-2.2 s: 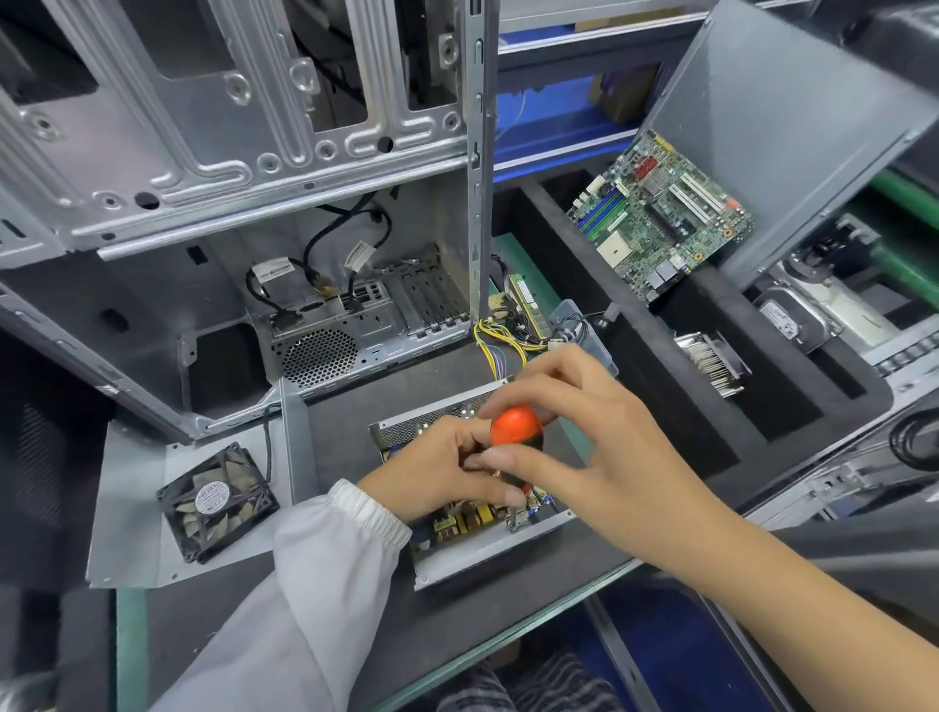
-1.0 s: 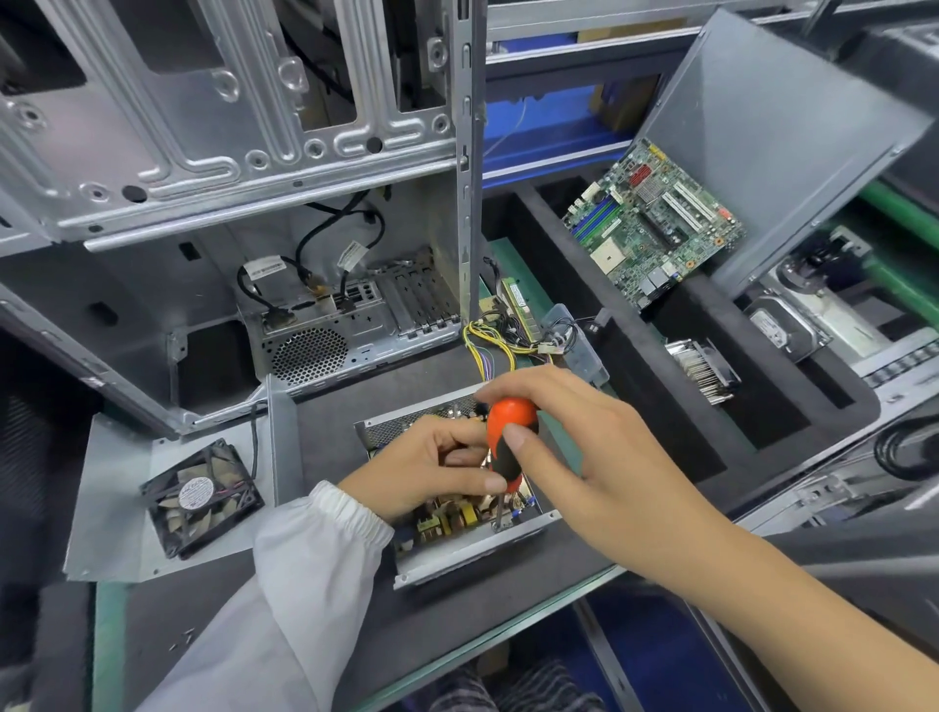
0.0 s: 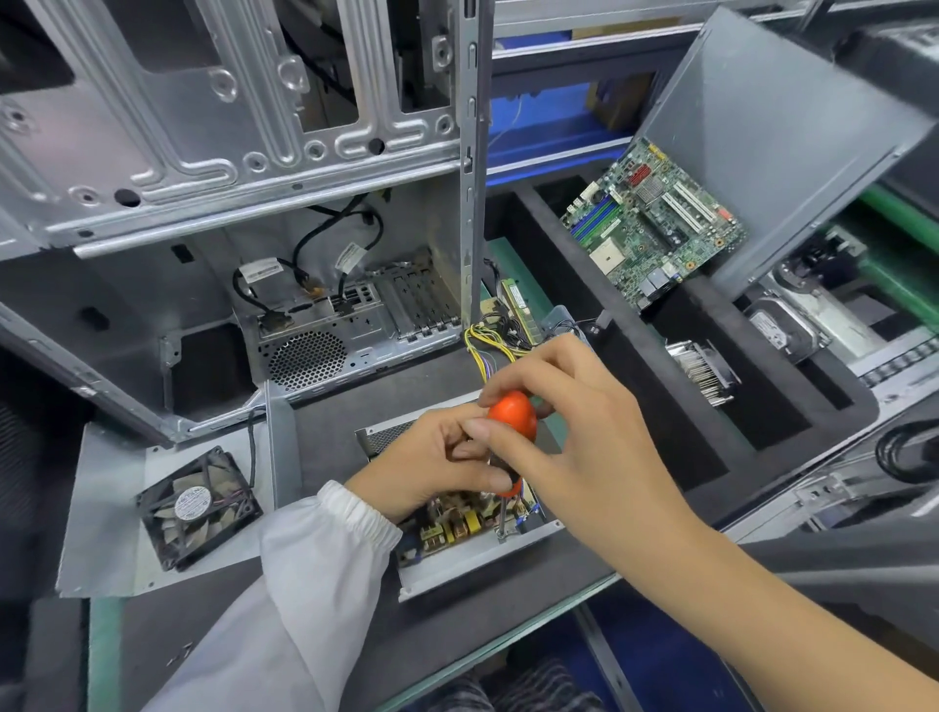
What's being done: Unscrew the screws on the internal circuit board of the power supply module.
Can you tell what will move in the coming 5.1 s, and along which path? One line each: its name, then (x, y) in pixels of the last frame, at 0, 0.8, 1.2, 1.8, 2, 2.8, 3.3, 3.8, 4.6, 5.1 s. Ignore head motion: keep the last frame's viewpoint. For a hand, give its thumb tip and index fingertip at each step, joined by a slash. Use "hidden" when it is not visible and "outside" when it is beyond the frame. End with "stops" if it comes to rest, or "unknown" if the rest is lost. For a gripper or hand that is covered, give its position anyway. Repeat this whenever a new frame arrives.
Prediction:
orange and black screwdriver: (511, 437) (493, 433) (503, 430) (486, 436) (486, 444) (524, 386) (548, 331) (592, 323) (622, 376) (619, 371)
left hand: (517, 483)/(514, 452) (509, 493)/(512, 458) (516, 485)/(519, 448) (508, 476)/(500, 465) (510, 497)/(506, 472) (435, 391)/(465, 437) (352, 372)/(451, 454) (418, 418)/(456, 414) (511, 496)/(509, 465) (521, 501)/(544, 481)
right hand: (470, 423)/(479, 401) (455, 439)/(458, 399) (467, 429)/(462, 397) (483, 427)/(472, 381) (453, 437)/(459, 389) (540, 327)/(540, 310) (597, 265)/(590, 282) (656, 254)/(669, 259) (642, 311)/(662, 292) (636, 308)/(653, 292)

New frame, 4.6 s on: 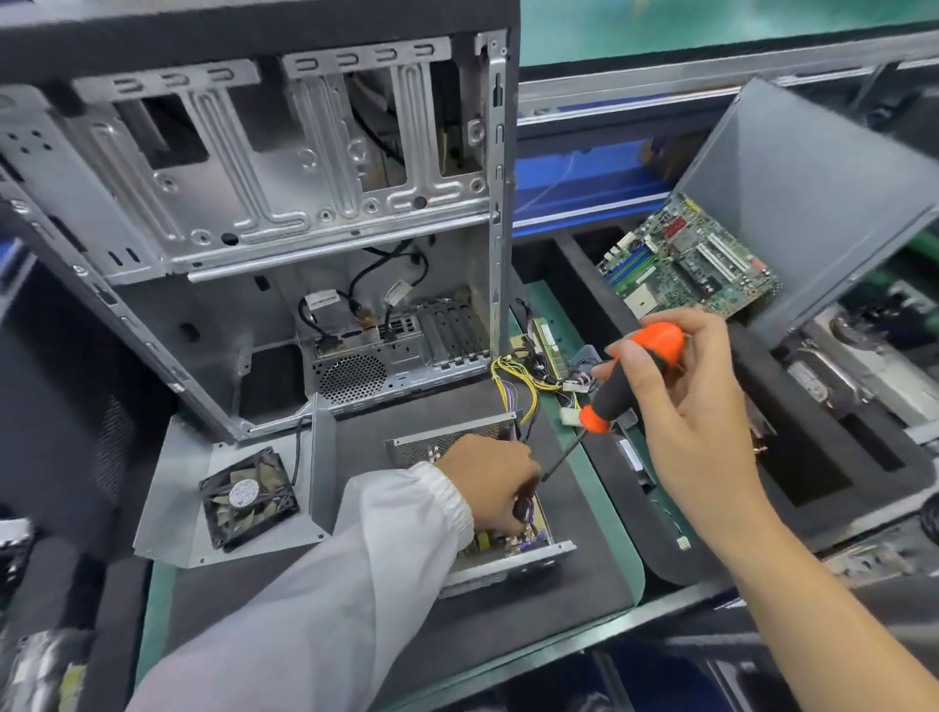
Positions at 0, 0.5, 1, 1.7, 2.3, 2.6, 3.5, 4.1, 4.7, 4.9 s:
orange and black screwdriver: (610, 401) (613, 398) (595, 422) (575, 454) (565, 461) (558, 461) (557, 434) (552, 452) stops
left hand: (522, 518)/(523, 489) (531, 524)/(555, 507) (509, 506)/(504, 475) (504, 502)/(498, 478) (505, 504)/(503, 480) (511, 500)/(506, 474) (563, 488)/(561, 469) (543, 501)/(524, 490) (535, 489)/(520, 482) (534, 493)/(514, 497)
right hand: (629, 344)/(647, 328) (629, 342)/(645, 329) (607, 370)/(613, 355) (572, 418)/(582, 397) (554, 429)/(561, 402) (539, 452)/(540, 415) (526, 438)/(551, 404) (549, 422)/(535, 399) (534, 407)/(525, 377) (553, 402)/(529, 396)

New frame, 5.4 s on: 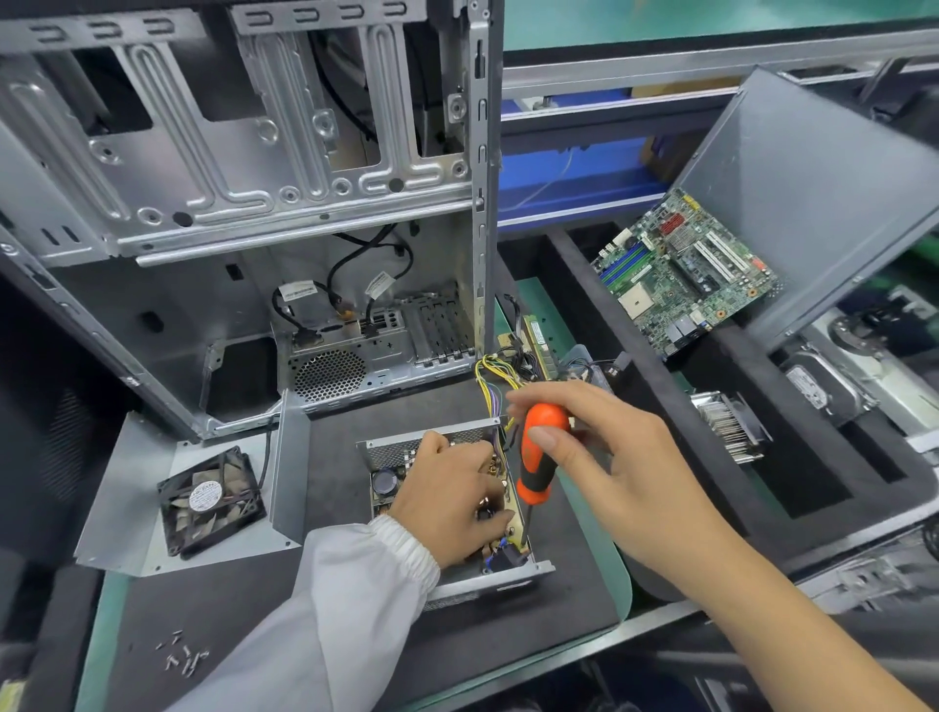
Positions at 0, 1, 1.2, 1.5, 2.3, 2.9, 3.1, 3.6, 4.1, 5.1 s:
orange and black screwdriver: (537, 470) (519, 458) (506, 453) (476, 451) (483, 485) (471, 506) (468, 511) (473, 506) (463, 498) (460, 482)
open power supply module: (452, 514) (444, 516) (429, 513) (414, 513) (398, 519) (398, 520) (399, 520) (392, 525) stops
left hand: (522, 504)/(498, 500) (498, 491)/(483, 489) (483, 488)/(467, 486) (463, 486)/(453, 487) (474, 509)/(452, 501) (482, 534)/(491, 508) (480, 531)/(489, 502) (497, 530)/(499, 509) (481, 519)/(476, 514) (483, 512)/(478, 518)
right hand: (529, 425)/(506, 399) (460, 435)/(484, 438) (464, 431)/(468, 405) (420, 436)/(479, 401) (466, 469)/(477, 444) (468, 462)/(451, 428) (479, 491)/(424, 467) (472, 472)/(460, 442) (426, 481)/(461, 451) (404, 501)/(477, 442)

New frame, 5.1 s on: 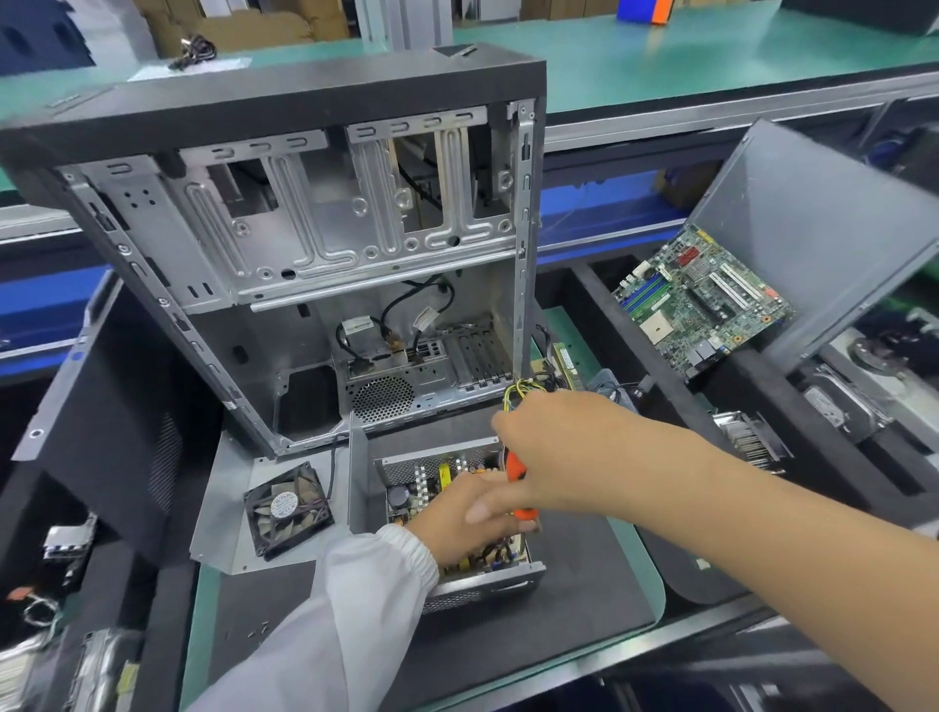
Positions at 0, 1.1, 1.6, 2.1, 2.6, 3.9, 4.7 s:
orange and black screwdriver: (519, 484) (532, 497) (531, 497) (526, 490) (555, 448) (586, 417) (555, 393)
open power supply module: (458, 524) (458, 524) (458, 524) (458, 524) (457, 523) (477, 522) (466, 526)
left hand: (530, 517)/(526, 522) (541, 520)/(555, 498) (540, 520)/(558, 498) (533, 522)/(545, 504) (491, 459)/(497, 485) (548, 444)/(492, 425) (529, 456)/(520, 435)
right hand: (475, 499)/(532, 452) (483, 469)/(541, 452) (500, 462)/(524, 454) (503, 471)/(515, 452) (543, 423)/(551, 417) (567, 405)/(598, 400) (519, 384)/(527, 381)

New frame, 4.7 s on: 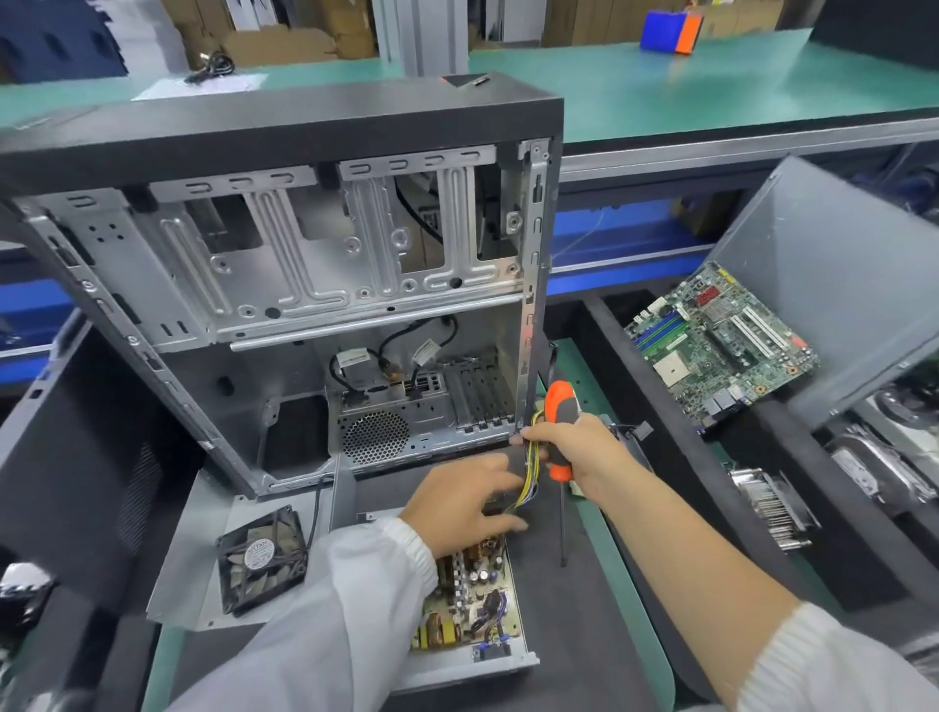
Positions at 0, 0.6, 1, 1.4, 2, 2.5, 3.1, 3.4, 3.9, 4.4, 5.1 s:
orange and black screwdriver: (560, 448) (547, 494) (510, 500) (533, 488) (616, 442) (591, 445) (608, 422) (626, 437) (596, 399) (559, 455) (554, 468)
yellow and black cable bundle: (533, 458) (527, 453) (505, 431) (509, 436) (489, 430) (491, 418) (441, 422) (410, 439) (383, 489) (364, 472) (371, 467)
small gray metal bracket: (628, 443) (628, 443) (628, 443) (628, 443) (613, 417) (599, 423) (609, 441) (614, 450) (615, 464) (617, 493) (617, 493)
left hand: (528, 517)/(519, 490) (478, 485)/(480, 492) (542, 379)/(500, 440) (526, 406)/(512, 429) (508, 396)/(500, 416) (507, 395)/(500, 412) (438, 404)/(426, 409) (400, 428)/(394, 433) (366, 466)/(356, 519) (496, 501)/(482, 481) (480, 537)/(459, 531)
right hand: (521, 435)/(530, 432) (497, 491)/(501, 465) (473, 505)/(468, 469) (487, 488)/(493, 433) (600, 458)/(618, 459) (590, 442)/(589, 433) (601, 430)/(604, 424) (619, 441)/(629, 447) (572, 407)/(595, 419) (521, 451)/(560, 472) (534, 438)/(553, 482)

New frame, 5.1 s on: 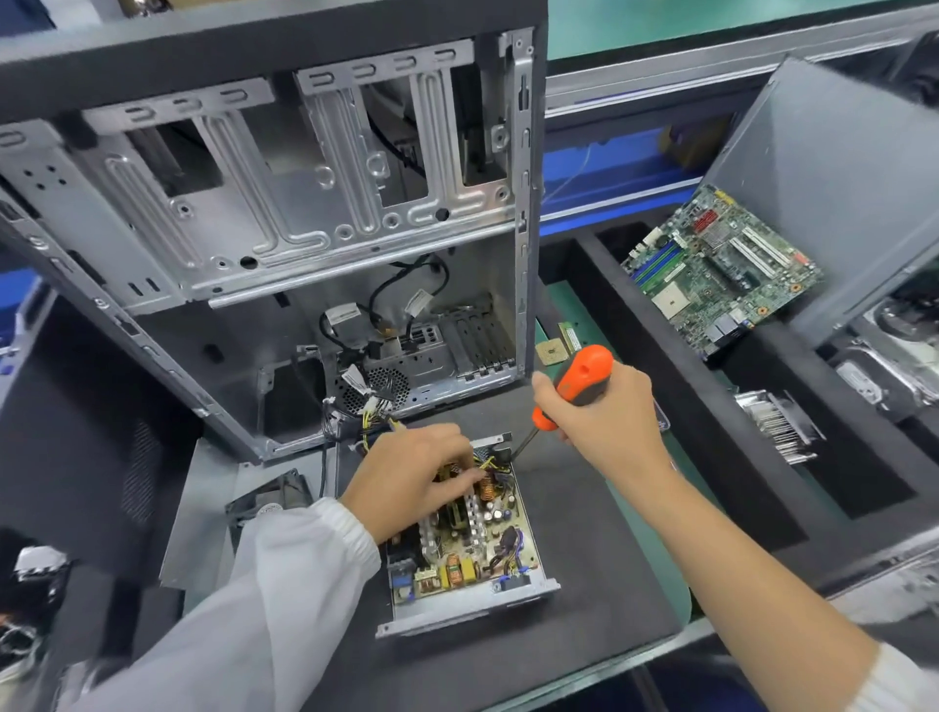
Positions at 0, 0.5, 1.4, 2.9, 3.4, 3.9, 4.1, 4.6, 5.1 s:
orange and black screwdriver: (560, 399) (551, 401) (548, 421) (538, 431) (518, 418) (510, 409) (499, 427) (508, 433) (510, 434)
open power supply module: (459, 537) (440, 550) (440, 549) (442, 550) (441, 550) (448, 546) stops
left hand: (491, 476)/(469, 473) (460, 472)/(428, 479) (454, 476)/(423, 480) (457, 477)/(424, 480) (466, 468)/(434, 480) (516, 465)/(516, 449) (521, 464)/(512, 453) (519, 462)/(484, 463) (518, 458)/(528, 442)
right hand: (537, 372)/(561, 414) (530, 383)/(561, 415) (524, 406)/(554, 438) (511, 417)/(545, 439) (477, 433)/(516, 415) (479, 441)/(510, 408) (449, 416)/(527, 398) (528, 426)/(495, 412) (497, 404)/(515, 398)

